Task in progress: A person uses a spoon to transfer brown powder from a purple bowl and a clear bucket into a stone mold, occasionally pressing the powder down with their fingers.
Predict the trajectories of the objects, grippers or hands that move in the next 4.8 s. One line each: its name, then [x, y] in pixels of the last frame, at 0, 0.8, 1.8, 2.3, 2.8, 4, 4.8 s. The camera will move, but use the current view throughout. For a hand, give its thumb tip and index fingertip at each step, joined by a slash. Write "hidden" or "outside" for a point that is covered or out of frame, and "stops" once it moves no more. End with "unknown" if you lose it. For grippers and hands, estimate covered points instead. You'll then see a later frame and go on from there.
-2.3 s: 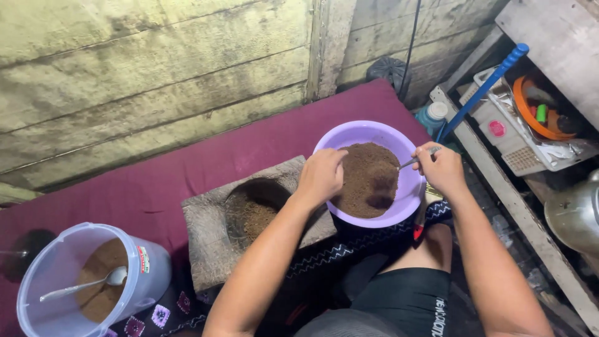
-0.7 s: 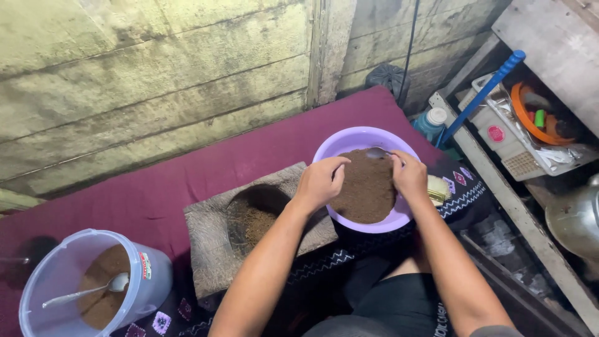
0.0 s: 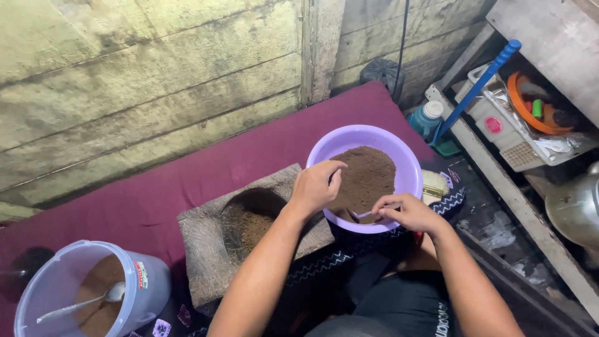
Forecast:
small metal spoon: [369, 213] [373, 204] [396, 161] [385, 160] [378, 184] [383, 199] [362, 182]
right hand: [381, 210]/[374, 211] [379, 205]/[369, 204] [398, 159]/[397, 157] [393, 161]/[388, 156] [386, 183]/[378, 181] [388, 210]/[385, 202] [357, 177]/[352, 172]

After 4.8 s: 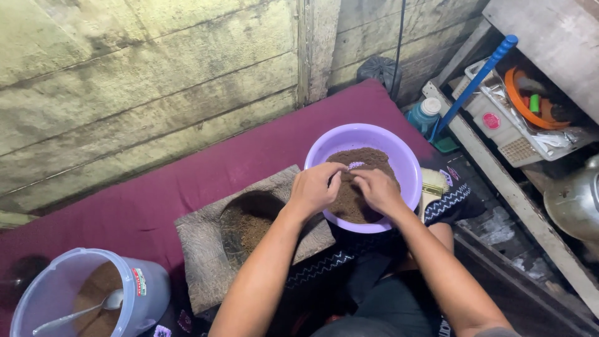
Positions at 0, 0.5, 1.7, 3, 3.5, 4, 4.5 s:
small metal spoon: [361, 183] [370, 201] [302, 245] [276, 215] [250, 220] [244, 219] [257, 206]
left hand: [338, 174]/[346, 168] [338, 176]/[346, 170] [214, 237]/[216, 232] [219, 244]/[218, 233] [202, 236]/[219, 214] [204, 231]/[229, 205] [207, 227]/[222, 201]
right hand: [357, 178]/[352, 173] [374, 200]/[368, 199] [314, 240]/[307, 244] [273, 201]/[279, 209] [245, 195]/[255, 210] [238, 189]/[247, 206] [253, 180]/[261, 195]

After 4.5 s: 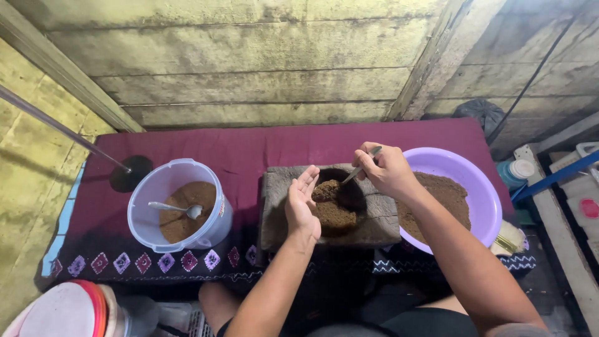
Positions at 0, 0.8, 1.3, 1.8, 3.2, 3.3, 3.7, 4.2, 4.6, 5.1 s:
small metal spoon: [350, 177] [481, 179] [466, 178] [469, 205] [343, 181] [341, 183] [341, 198] [342, 186] [337, 177] [378, 169]
left hand: [294, 181]/[311, 166] [415, 140]/[435, 141] [409, 142]/[428, 145] [412, 143]/[431, 147] [294, 172]/[303, 168] [293, 172]/[302, 169] [293, 172]/[303, 169] [287, 170]/[294, 157] [286, 183]/[317, 169] [318, 172]/[353, 162]
right hand: [356, 153]/[357, 169] [506, 165]/[495, 173] [494, 167]/[484, 174] [468, 211]/[468, 215] [341, 182]/[337, 176] [340, 187]/[340, 183] [345, 191]/[346, 193] [349, 168]/[351, 180] [346, 155]/[348, 172] [393, 146]/[389, 160]

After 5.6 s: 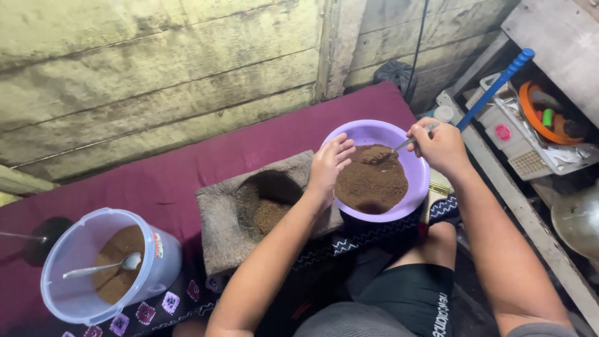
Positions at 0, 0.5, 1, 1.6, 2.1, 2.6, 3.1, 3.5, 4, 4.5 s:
small metal spoon: [400, 147] [407, 153] [402, 169] [383, 166] [386, 150] [371, 150] [268, 202] [282, 204] [280, 199] [262, 180]
left hand: [335, 143]/[345, 135] [348, 158]/[356, 155] [351, 160]/[356, 158] [348, 159]/[354, 159] [350, 161]/[355, 161] [328, 181]/[332, 176] [229, 199]/[227, 185] [227, 197]/[226, 185] [220, 195]/[225, 187] [218, 199]/[243, 177]
right hand: [415, 126]/[409, 137] [426, 140]/[419, 145] [404, 170]/[405, 175] [385, 158]/[380, 166] [392, 151]/[387, 148] [404, 150]/[395, 149] [269, 204]/[258, 201] [283, 198]/[287, 200] [280, 183]/[283, 191] [265, 152]/[270, 168]

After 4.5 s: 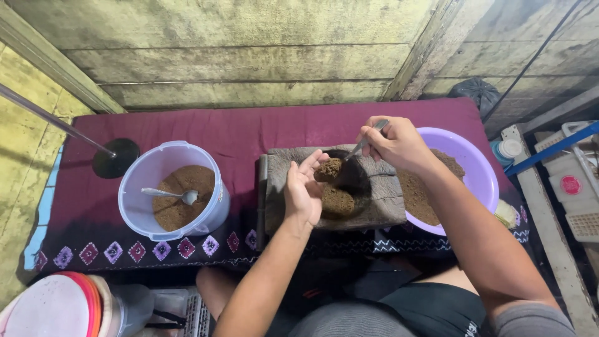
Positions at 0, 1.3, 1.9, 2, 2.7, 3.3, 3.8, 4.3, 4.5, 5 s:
small metal spoon: [350, 155] [492, 180] [488, 165] [486, 163] [471, 169] [464, 184] [464, 191] [477, 180] [481, 180] [484, 181]
left hand: [293, 162]/[319, 149] [437, 147]/[444, 153] [447, 154]/[450, 163] [448, 157]/[449, 165] [447, 159]/[445, 167] [446, 161]/[443, 169] stops
right hand: [363, 128]/[362, 145] [512, 167]/[501, 174] [504, 161]/[498, 162] [494, 162]/[490, 160] [469, 170]/[463, 165] [471, 187]/[466, 183] [467, 202]/[465, 195] [488, 185]/[484, 180] stops

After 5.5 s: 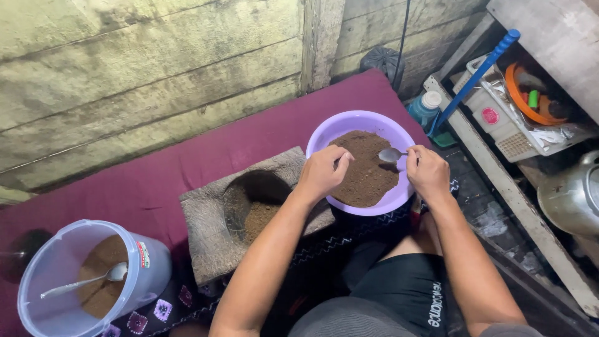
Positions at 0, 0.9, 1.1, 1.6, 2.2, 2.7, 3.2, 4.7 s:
small metal spoon: [402, 154] [380, 164] [390, 149] [287, 219] [270, 208] [282, 219] [264, 193] [390, 160]
left hand: [349, 155]/[350, 162] [342, 152]/[347, 157] [325, 160]/[332, 165] [222, 211]/[232, 212] [214, 218]/[226, 219] [216, 216]/[226, 216] [201, 207]/[213, 189] [321, 139]/[336, 133]
right hand: [411, 151]/[409, 153] [380, 161]/[377, 158] [395, 149]/[392, 147] [293, 213]/[286, 216] [272, 207]/[278, 205] [276, 214]/[280, 217] [272, 173]/[270, 185] [407, 144]/[402, 150]

